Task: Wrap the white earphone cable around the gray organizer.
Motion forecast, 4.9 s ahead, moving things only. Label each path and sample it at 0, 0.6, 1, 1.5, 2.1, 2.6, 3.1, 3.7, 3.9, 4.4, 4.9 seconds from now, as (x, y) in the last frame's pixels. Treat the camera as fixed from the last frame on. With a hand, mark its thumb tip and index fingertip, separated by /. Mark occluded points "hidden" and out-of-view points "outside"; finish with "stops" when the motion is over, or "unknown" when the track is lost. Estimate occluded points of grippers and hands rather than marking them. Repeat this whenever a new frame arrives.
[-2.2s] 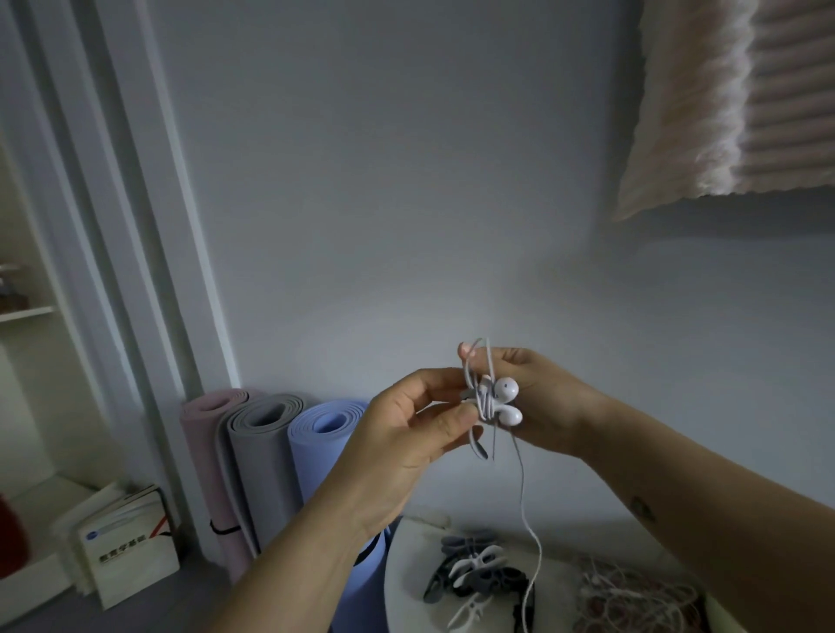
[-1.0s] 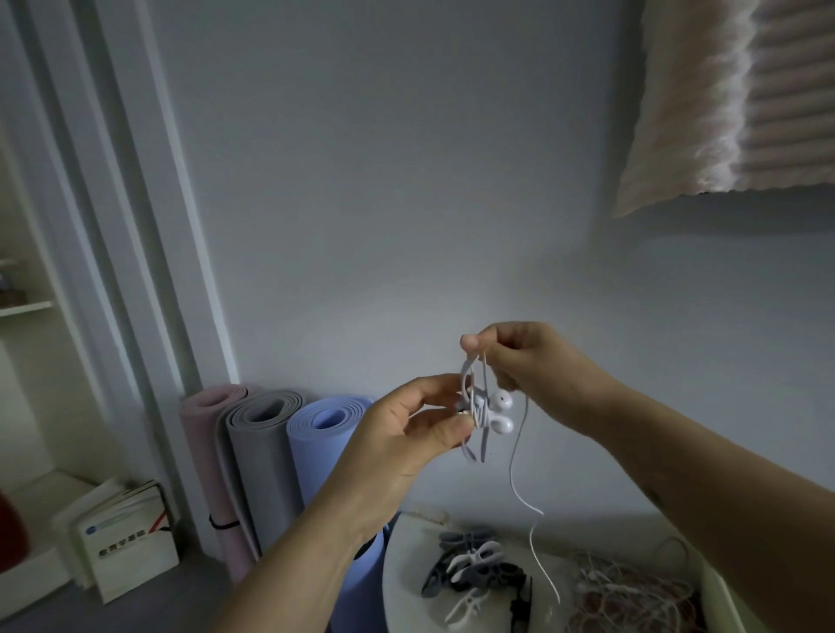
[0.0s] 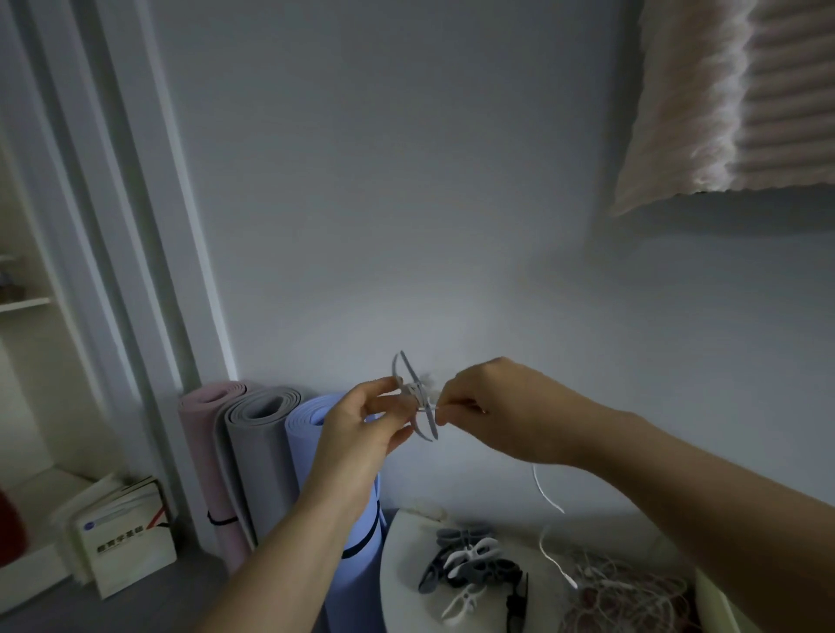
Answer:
white earphones: (420, 394) (487, 398) (419, 373) (438, 410) (465, 421) (468, 388) (403, 375) (395, 385) (424, 401) (483, 438) (489, 401)
gray clip organizer: (415, 395) (475, 398) (411, 375) (428, 410) (456, 420) (456, 388) (397, 379) (391, 391) (418, 404) (473, 436) (477, 401)
left hand: (409, 396)/(405, 378) (476, 411)/(468, 375) (406, 374)/(400, 358) (428, 405)/(422, 385) (450, 424)/(453, 393) (455, 396)/(455, 363) (391, 373)/(395, 359) (388, 384)/(396, 379) (415, 399)/(418, 386) (468, 437)/(472, 410) (472, 408)/(475, 378)
right hand: (437, 398)/(437, 415) (449, 350)/(453, 379) (443, 411)/(436, 441) (437, 380)/(442, 394) (451, 333)/(470, 363) (457, 356)/(472, 393) (428, 412)/(418, 415) (440, 418)/(428, 428) (433, 405)/(439, 420) (467, 343)/(487, 362) (463, 382)/(464, 397)

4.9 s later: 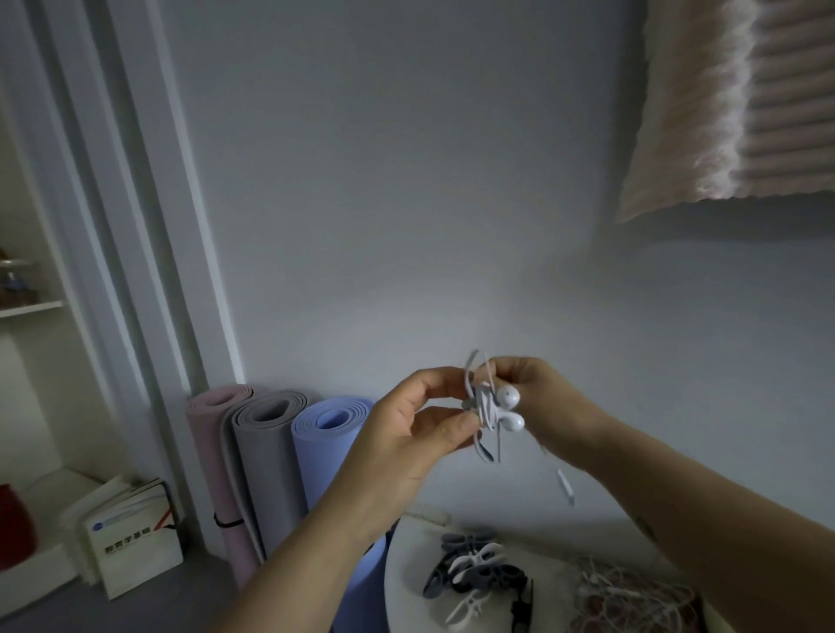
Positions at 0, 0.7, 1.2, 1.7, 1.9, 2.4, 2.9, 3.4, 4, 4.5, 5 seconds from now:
white earphones: (493, 406) (431, 421) (486, 432) (414, 396) (415, 404) (447, 436) (450, 425) (462, 448) (459, 453) (460, 459) (459, 465)
gray clip organizer: (481, 406) (424, 420) (475, 428) (408, 400) (410, 408) (436, 425) (435, 427) (449, 445) (464, 447) (472, 453) (475, 455)
left hand: (476, 413)/(480, 383) (425, 415)/(418, 397) (468, 435)/(469, 402) (400, 402)/(397, 388) (402, 406)/(401, 392) (438, 421)/(446, 399) (450, 428)/(462, 402) (464, 447)/(482, 425) (454, 457)/(476, 435) (460, 464)/(477, 446) (464, 458)/(474, 448)
right hand: (468, 387)/(469, 402) (438, 393)/(440, 406) (462, 376)/(461, 401) (440, 434)/(426, 447) (447, 431)/(446, 446) (440, 417)/(443, 417) (454, 410)/(446, 416) (447, 418)/(450, 417) (447, 408)/(455, 411) (434, 428)/(441, 425) (435, 429)/(441, 429)

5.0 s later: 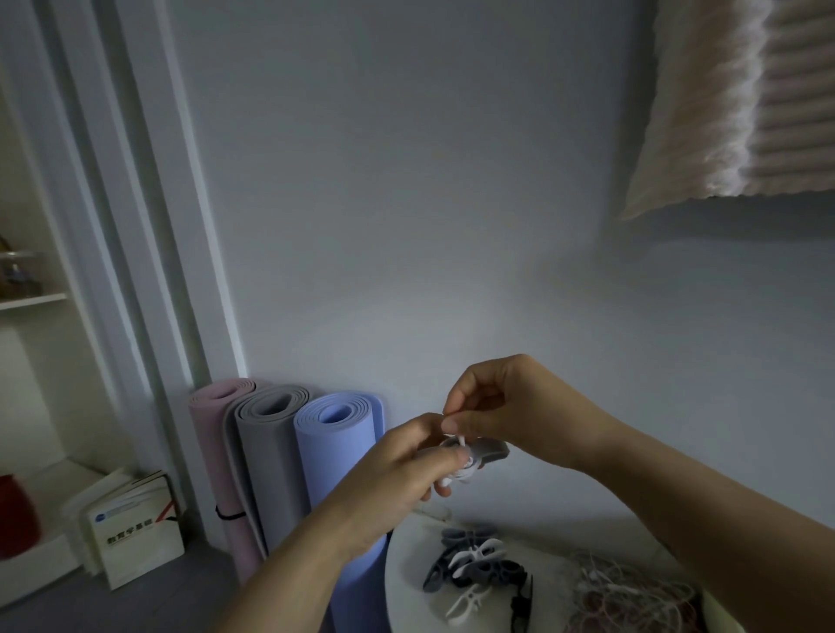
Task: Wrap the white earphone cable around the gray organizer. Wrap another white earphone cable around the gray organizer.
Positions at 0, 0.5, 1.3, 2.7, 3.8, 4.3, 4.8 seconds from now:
white earphones: (463, 459) (461, 474) (449, 398) (456, 402) hidden hidden hidden
gray clip organizer: (479, 450) (479, 458) (419, 409) (445, 413) hidden hidden hidden
white earphones with inline remote: hidden hidden hidden hidden (674, 629) (609, 597) (665, 519)
left hand: (468, 452)/(478, 443) (474, 458)/(476, 448) (463, 411)/(445, 389) (456, 421)/(448, 381) (593, 577)/(609, 560) (521, 535)/(534, 519) (615, 462)/(607, 421)
right hand: (439, 423)/(446, 424) (440, 434)/(448, 431) (449, 396)/(442, 406) (482, 409)/(472, 407) (708, 562)/(692, 553) (612, 577)/(615, 583) (625, 423)/(625, 434)

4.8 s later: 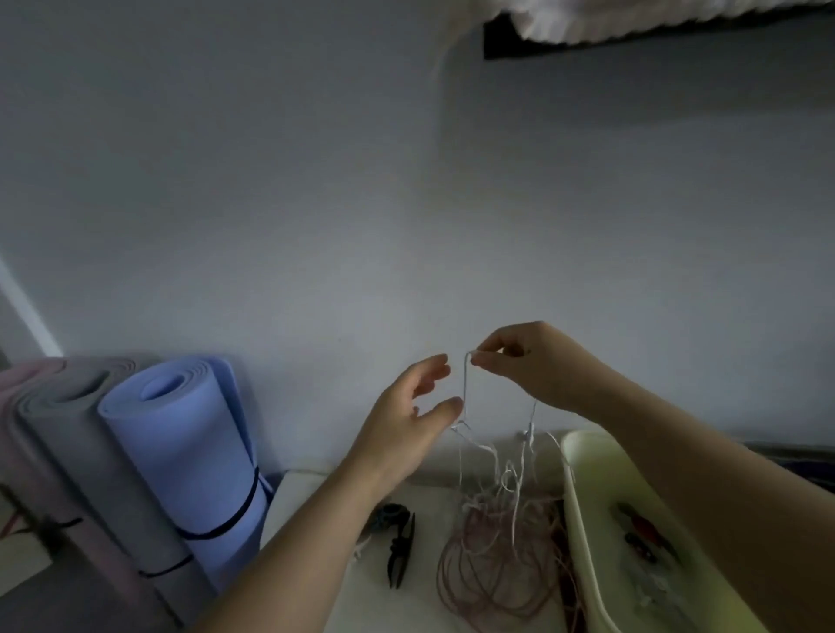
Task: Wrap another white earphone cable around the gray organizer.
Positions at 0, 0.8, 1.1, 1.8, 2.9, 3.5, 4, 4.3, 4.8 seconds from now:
white earphones with inline remote: (498, 450) (496, 378) (484, 390) (492, 434) (497, 382) (519, 329) (487, 343) (470, 358) (486, 355)
left hand: (460, 395)/(455, 351) (435, 254)/(462, 251) (447, 263)/(471, 267) (434, 373)/(449, 390) (489, 294)/(507, 313) (498, 289)/(506, 293) (406, 315)/(434, 367) (412, 217)/(449, 250) (477, 115)/(531, 163)
right hand: (471, 350)/(473, 362) (522, 317)/(504, 324) (535, 379)/(543, 417) (532, 330)/(526, 380) (516, 259)/(506, 289) (574, 212)/(534, 261) (586, 215)/(531, 268) (527, 273)/(492, 331) (454, 392)/(454, 402)

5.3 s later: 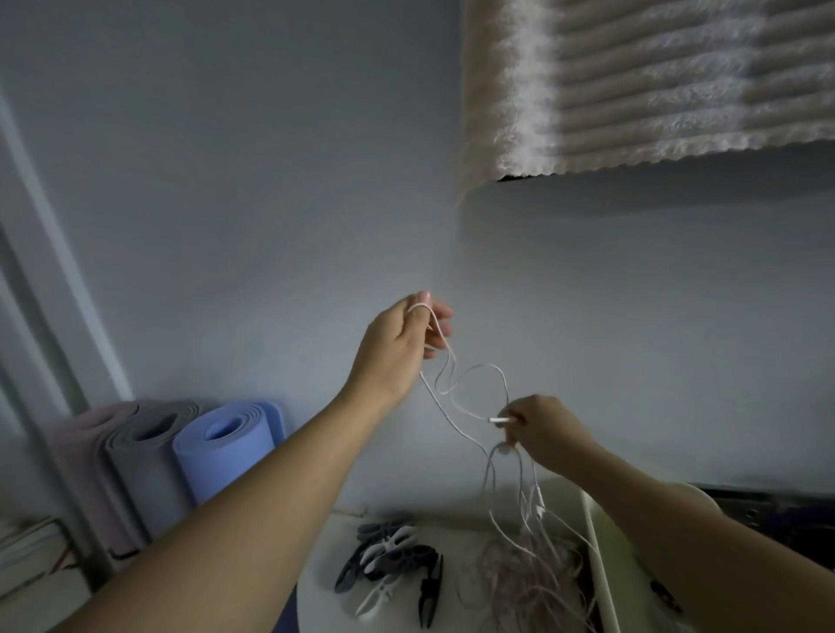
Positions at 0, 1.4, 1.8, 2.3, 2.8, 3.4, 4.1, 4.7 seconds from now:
white earphones with inline remote: (480, 424) (475, 420) (512, 445) (509, 439) (503, 435) (464, 377) (405, 330) (350, 266)
left hand: (416, 293)/(449, 315) (401, 380)/(423, 391) (525, 495)/(500, 442) (526, 456)/(523, 490) (505, 453)/(513, 481) (393, 406)/(422, 431) (267, 234)/(309, 234) (236, 287)/(276, 298)
right hand: (506, 429)/(500, 439) (538, 411)/(528, 421) (526, 396)/(506, 409) (494, 392)/(485, 410) (493, 397)/(479, 414) (525, 328)/(506, 355) (490, 371)/(479, 406) (421, 152)/(392, 200)

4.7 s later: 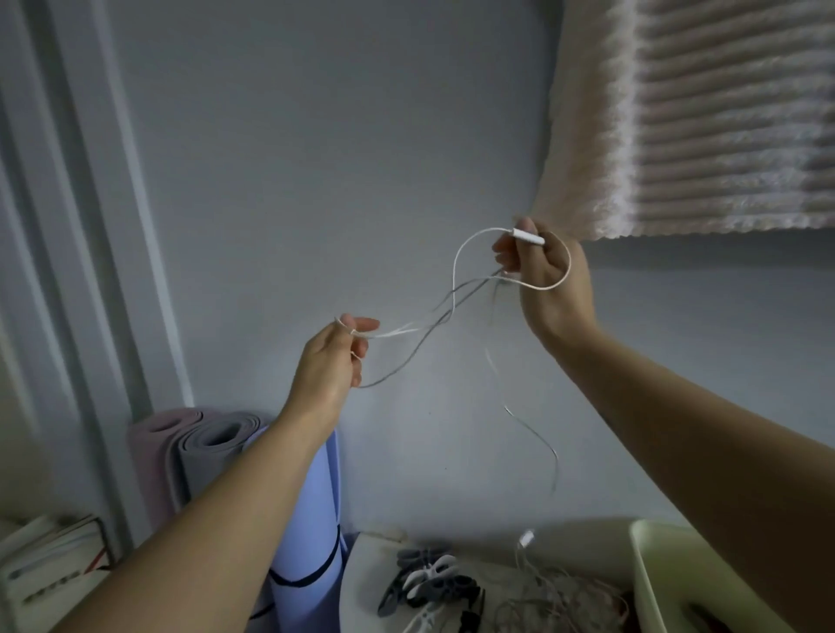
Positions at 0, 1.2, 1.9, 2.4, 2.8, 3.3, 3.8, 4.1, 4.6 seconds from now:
white earphones with inline remote: (450, 303) (405, 468) (426, 393) (461, 383) (439, 447) (432, 465) (391, 530) (378, 557) (374, 574)
white clip organizer: (423, 620) (423, 620) (423, 620) (423, 620) (423, 620) (423, 620) (423, 620) (423, 620) (424, 580)
left hand: (344, 313)/(377, 325) (342, 484)/(357, 494) (381, 308)/(396, 306) (402, 369)/(408, 361) (437, 415)/(457, 427) (379, 508)/(396, 523) (370, 536)/(382, 538) (373, 536)/(385, 535) (379, 544)/(383, 556)
right hand: (526, 214)/(499, 251) (440, 415)/(432, 430) (458, 447)/(461, 447) (451, 332)/(454, 362) (451, 361)/(440, 390) (475, 402)/(457, 422) (430, 509)/(433, 546) (416, 595)/(406, 598) (410, 554)/(412, 556)

